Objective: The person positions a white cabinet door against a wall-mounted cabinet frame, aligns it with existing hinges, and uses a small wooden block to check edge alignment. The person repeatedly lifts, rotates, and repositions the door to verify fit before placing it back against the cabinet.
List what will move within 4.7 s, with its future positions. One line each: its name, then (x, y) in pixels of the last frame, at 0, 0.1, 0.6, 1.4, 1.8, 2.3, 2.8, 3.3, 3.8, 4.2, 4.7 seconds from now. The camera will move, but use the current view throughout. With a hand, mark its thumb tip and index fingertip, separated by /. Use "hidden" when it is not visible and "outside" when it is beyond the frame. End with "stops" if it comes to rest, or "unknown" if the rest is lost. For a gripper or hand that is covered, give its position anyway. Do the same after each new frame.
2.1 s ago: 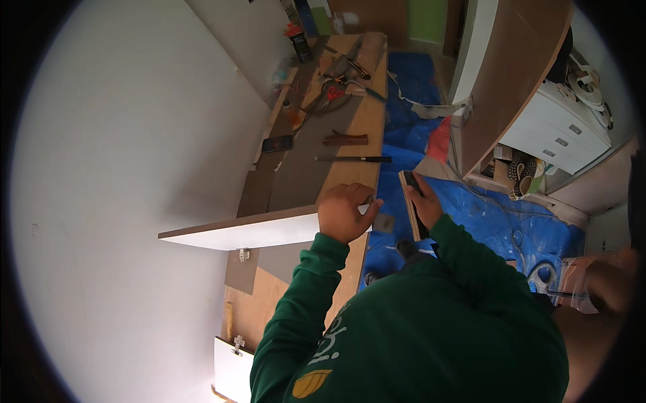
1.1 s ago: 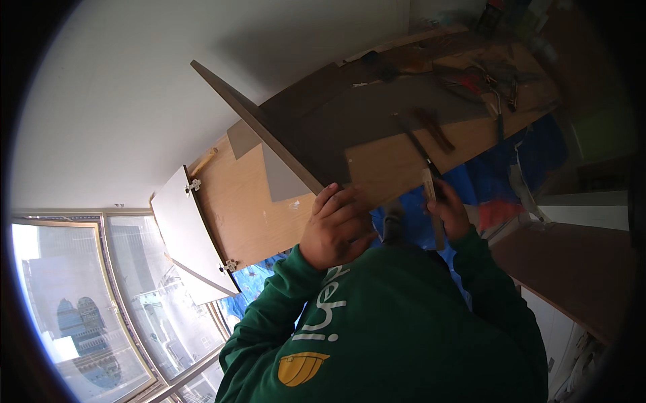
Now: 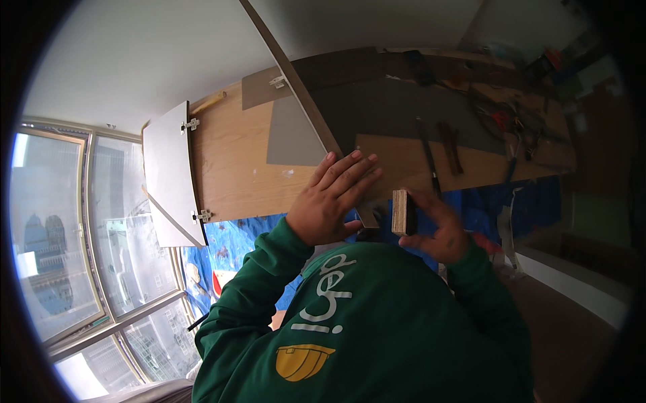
white and brown cabinet door with hinges: (308, 109) (308, 108) (307, 107) (312, 119) (309, 117) (309, 120) (310, 123) (308, 123) (310, 118) (309, 115) (308, 110)
wooden sanding block with black face: (403, 213) (387, 220) (387, 214) (386, 218) (378, 224) (367, 227) (381, 217) (380, 227) (368, 234) (388, 222) (399, 212)
left hand: (357, 224)/(379, 171) (359, 223)/(381, 171) (356, 223)/(378, 170) (348, 235)/(352, 230) (346, 231)/(357, 206) (342, 229)/(356, 196) (345, 236)/(350, 222) (348, 208)/(349, 201) (353, 197)/(362, 166) (356, 194)/(365, 163) (361, 194)/(370, 167)
right hand: (400, 244)/(403, 190) (392, 251)/(389, 195) (391, 242)/(386, 194) (386, 244)/(388, 197) (379, 250)/(375, 201) (376, 259)/(368, 204) (384, 245)/(382, 196) (381, 252)/(383, 205) (366, 256)/(374, 208) (382, 250)/(393, 199) (391, 234)/(402, 193)

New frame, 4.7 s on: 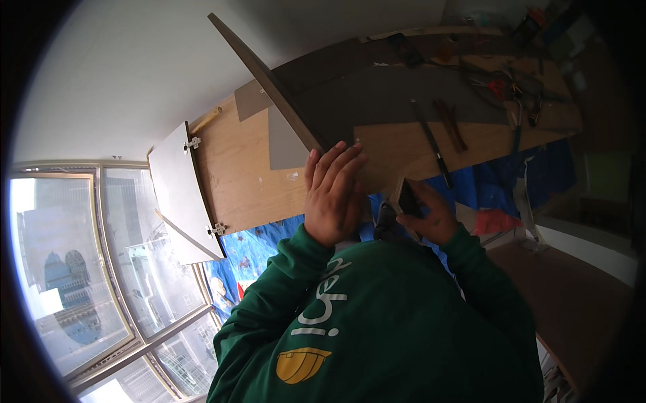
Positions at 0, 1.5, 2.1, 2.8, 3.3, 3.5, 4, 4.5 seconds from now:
white and brown cabinet door with hinges: (291, 111) (290, 110) (294, 143) (293, 140) (293, 129) (291, 125) (293, 121) (289, 116)
wooden sanding block with black face: (404, 198) (421, 193) (427, 217) (428, 210) (428, 212) (431, 212) stops
left hand: (357, 185)/(362, 157) (359, 185)/(355, 150) (320, 213)/(276, 176) (324, 217)/(308, 189) (345, 236)/(345, 240) (347, 237)/(349, 238) (349, 234)/(354, 232) (351, 224)/(357, 195)
right hand: (398, 222)/(405, 179) (416, 211)/(422, 176) (423, 227)/(428, 205) (423, 221)/(429, 198) (422, 222)/(429, 200) (424, 222)/(431, 199) stops

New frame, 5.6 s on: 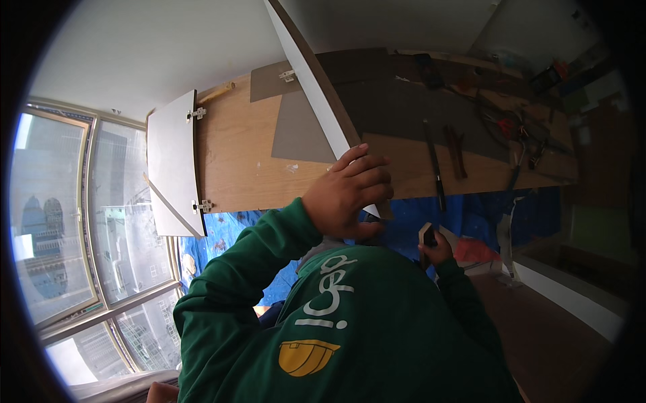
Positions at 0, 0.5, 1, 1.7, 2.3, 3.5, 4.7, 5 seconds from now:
wooden sanding block with black face: (427, 239) (427, 237) (426, 236) (427, 236) (427, 235) (417, 178) stops
right hand: (419, 246)/(427, 230) (419, 246)/(427, 229) (417, 246)/(426, 227) (415, 246)/(425, 228) (415, 246)/(425, 228) (371, 207)/(370, 201) (379, 218)/(379, 211) (389, 223)/(392, 213)

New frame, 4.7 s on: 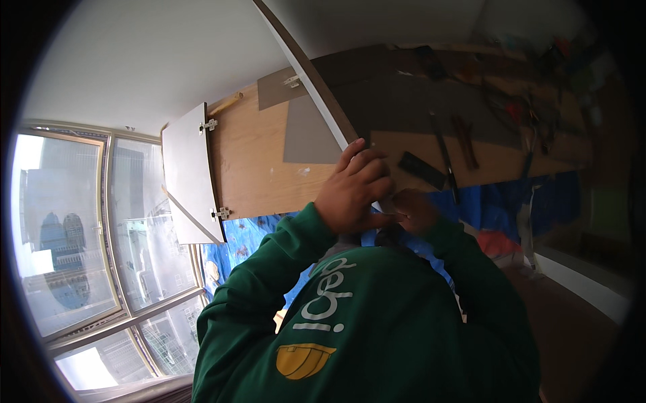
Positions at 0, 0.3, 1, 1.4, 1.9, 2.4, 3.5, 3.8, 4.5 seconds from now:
white and brown cabinet door with hinges: (325, 109) (325, 104) (319, 107) (328, 115) (349, 118) (316, 131) (314, 135) (316, 134) (318, 132)
left hand: (396, 218)/(386, 188) (405, 220)/(391, 188) (402, 216)/(403, 179) (406, 205)/(379, 155) (396, 207)/(369, 182) (406, 221)/(383, 203) (386, 216)/(384, 215) stops
right hand: (390, 216)/(389, 209) (397, 219)/(399, 209) (411, 212)/(410, 207) (384, 153)/(390, 116) (373, 165)/(380, 119) (365, 171)/(369, 125) (360, 172)/(364, 126) unknown

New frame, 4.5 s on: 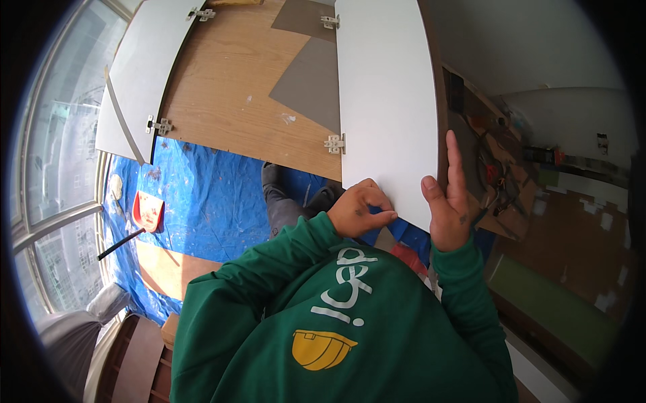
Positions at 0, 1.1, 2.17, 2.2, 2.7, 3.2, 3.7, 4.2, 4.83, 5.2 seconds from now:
white and brown cabinet door with hinges: (390, 103) hidden (389, 105) (391, 103) (393, 84) (389, 76) (367, 63) (367, 67) hidden hidden
left hand: (391, 219)/(387, 216) (345, 202)/(340, 187) (349, 199)/(352, 187) (348, 198)/(351, 187) (343, 195)/(344, 191) (390, 159)/(386, 116) (374, 169)/(406, 123) (382, 94)/(398, 48) unknown

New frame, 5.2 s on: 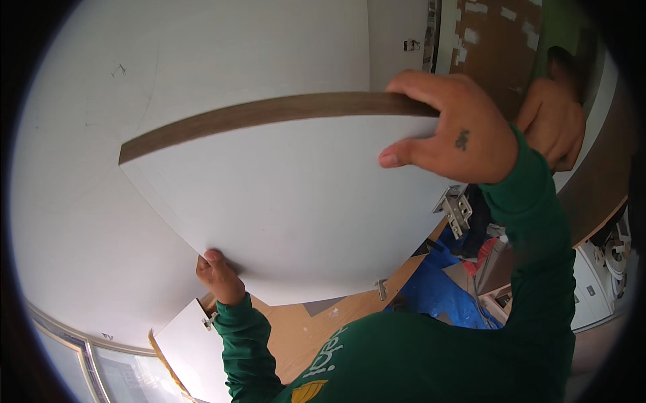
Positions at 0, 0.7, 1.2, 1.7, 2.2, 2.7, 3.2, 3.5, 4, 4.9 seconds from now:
white and brown cabinet door with hinges: (308, 196) (310, 242) (357, 251) (398, 232) (444, 223) (439, 225) (440, 235) (442, 239) (444, 242) (442, 246)
left hand: (203, 247)/(217, 261) (217, 264)/(229, 254) (278, 197)/(265, 173) (317, 180)/(307, 195) (436, 194)/(418, 197) (429, 196)/(411, 217) (430, 204)/(408, 231) (434, 226)/(417, 236) (440, 230)/(417, 237) (444, 236)/(410, 238)
right hand: (396, 160)/(395, 101) (322, 217)/(330, 189) (342, 215)/(347, 188) (425, 178)/(412, 188) (415, 234)/(411, 242) (446, 296)/(449, 295) (435, 280)/(439, 280) stops

